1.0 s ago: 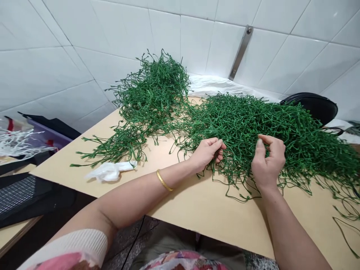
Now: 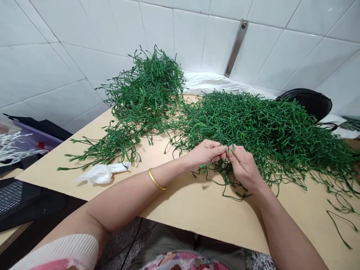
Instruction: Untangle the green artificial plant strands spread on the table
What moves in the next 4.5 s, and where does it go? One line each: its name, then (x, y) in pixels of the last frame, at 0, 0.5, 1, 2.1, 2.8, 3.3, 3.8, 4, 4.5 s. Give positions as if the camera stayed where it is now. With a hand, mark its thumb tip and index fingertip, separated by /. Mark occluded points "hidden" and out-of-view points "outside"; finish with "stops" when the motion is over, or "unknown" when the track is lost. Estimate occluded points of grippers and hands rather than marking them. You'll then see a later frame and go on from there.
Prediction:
green artificial plant sprig: (226, 155) (211, 147) (214, 149) (225, 148) (216, 151) (226, 151) (220, 148) (222, 148) (224, 151)
left hand: (231, 147)/(224, 159) (210, 132)/(214, 136) (212, 134)/(217, 139) (222, 141)/(223, 139) (221, 140)/(216, 140) (224, 147)/(223, 145) (220, 144)/(218, 143) (217, 146)/(215, 146) (217, 149)/(215, 142)
right hand: (228, 152)/(229, 162) (235, 145)/(239, 136) (218, 155)/(217, 150) (232, 147)/(228, 147) (220, 156)/(221, 143) (232, 146)/(226, 153) (222, 156)/(223, 162) (229, 150)/(230, 156) (236, 147)/(229, 147)

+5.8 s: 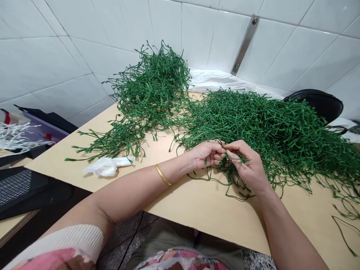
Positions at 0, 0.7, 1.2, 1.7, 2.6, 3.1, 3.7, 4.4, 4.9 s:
green artificial plant sprig: (226, 151) (229, 149) (225, 148) (217, 150) (219, 158) (216, 157) (218, 154) (222, 153) (227, 165)
left hand: (225, 153)/(223, 147) (231, 148)/(227, 147) (223, 144)/(221, 142) (221, 141)/(221, 140) (226, 157)/(229, 153) (228, 158)/(229, 155) (233, 161)/(229, 159) (229, 150)/(224, 150) (234, 154)/(230, 156)
right hand: (230, 154)/(224, 150) (233, 151)/(234, 153) (230, 154)/(225, 151) (249, 143)/(256, 139) (227, 157)/(220, 149) (225, 157)/(221, 149) (222, 158)/(220, 149) (228, 156)/(227, 158) (255, 141)/(257, 131)

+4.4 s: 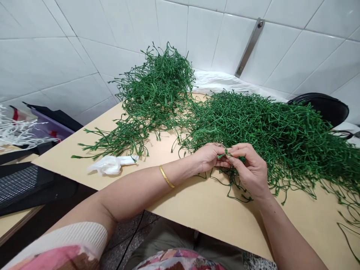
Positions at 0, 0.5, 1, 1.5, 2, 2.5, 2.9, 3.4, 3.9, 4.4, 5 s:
green artificial plant sprig: (225, 154) (230, 167) (245, 183) (234, 198) (239, 206) (240, 204) (237, 208) (236, 212) (244, 206) (228, 204) (241, 201)
left hand: (233, 151)/(228, 152) (238, 156)/(234, 158) (246, 181)/(240, 175) (224, 182)/(226, 183) (236, 199)/(233, 195) (236, 197)/(230, 195) (237, 210)/(233, 195) (235, 197)/(226, 193) (239, 196)/(231, 194) (233, 184)/(227, 186) (234, 188)/(234, 196)
right hand: (232, 158)/(230, 160) (259, 144)/(261, 133) (247, 159)/(244, 159) (241, 209)/(238, 200) (249, 222)/(254, 214) (250, 211)/(251, 209) (240, 220)/(238, 223) (258, 222)/(247, 211) (252, 207)/(250, 206) (239, 220)/(234, 212) (261, 201)/(256, 209)

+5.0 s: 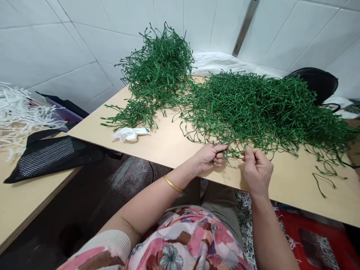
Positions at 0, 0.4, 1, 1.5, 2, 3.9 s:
green artificial plant sprig: (232, 154) (232, 150) (229, 152) (228, 162) (232, 141) (237, 144)
left hand: (227, 145)/(227, 150) (221, 142)/(217, 146) (230, 144)/(225, 151) (230, 145)/(227, 151) (236, 127)/(235, 134) (233, 133)/(233, 135)
right hand: (247, 150)/(243, 159) (249, 148)/(243, 147) (233, 153)/(231, 146) (229, 162)/(225, 152) (249, 134)/(237, 132) unknown

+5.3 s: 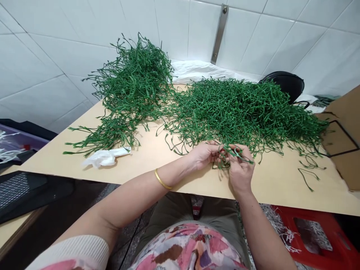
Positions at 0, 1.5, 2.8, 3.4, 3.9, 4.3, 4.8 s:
green artificial plant sprig: (226, 153) (214, 154) (199, 138) (211, 136) (212, 140) (211, 141) (209, 140)
left hand: (225, 149)/(223, 149) (217, 145)/(212, 146) (204, 125)/(205, 121) (210, 130)/(210, 132) stops
right hand: (230, 155)/(230, 148) (220, 157)/(220, 161) (226, 136)/(222, 135) (217, 129)/(211, 129) (217, 134)/(211, 128) (215, 134)/(210, 128) (216, 135)/(213, 140)

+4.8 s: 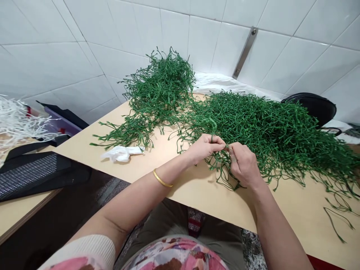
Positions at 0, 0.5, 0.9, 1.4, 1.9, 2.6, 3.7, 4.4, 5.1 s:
green artificial plant sprig: (223, 154) (225, 156) (224, 154) (222, 160) (217, 153) (226, 155) (218, 147) (223, 149) (224, 150)
left hand: (226, 148)/(226, 149) (231, 147)/(230, 147) (229, 146)/(229, 147) (225, 148)/(223, 149) (225, 144)/(221, 145) (233, 152)/(233, 151) (221, 141)/(225, 135) (225, 146)/(227, 141) (226, 146)/(223, 146)
right hand: (230, 151)/(226, 155) (238, 143)/(239, 152) (239, 140)/(237, 152) (246, 146)/(252, 159) (236, 145)/(236, 135) (235, 141)/(232, 147) (257, 140)/(257, 129) (233, 145)/(229, 146) (229, 148)/(225, 148)

